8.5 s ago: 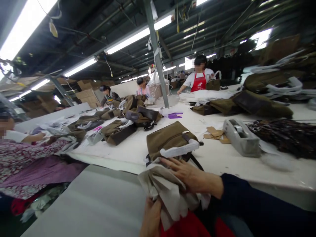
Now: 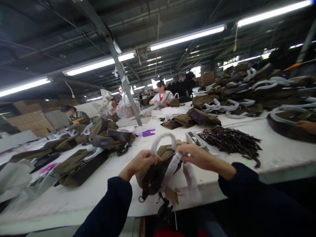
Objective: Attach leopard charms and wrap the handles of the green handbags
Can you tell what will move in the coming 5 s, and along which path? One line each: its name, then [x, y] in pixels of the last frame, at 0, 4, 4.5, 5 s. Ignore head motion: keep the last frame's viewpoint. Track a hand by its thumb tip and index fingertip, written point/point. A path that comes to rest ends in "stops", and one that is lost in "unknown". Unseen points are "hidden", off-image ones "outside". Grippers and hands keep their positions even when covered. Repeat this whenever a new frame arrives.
olive green handbag with white-wrapped handles: [159, 171] [159, 163] [160, 162] [159, 158]
left hand: [158, 156]/[159, 159] [149, 175]/[147, 170] [146, 169]/[150, 169] [145, 169]/[146, 170]

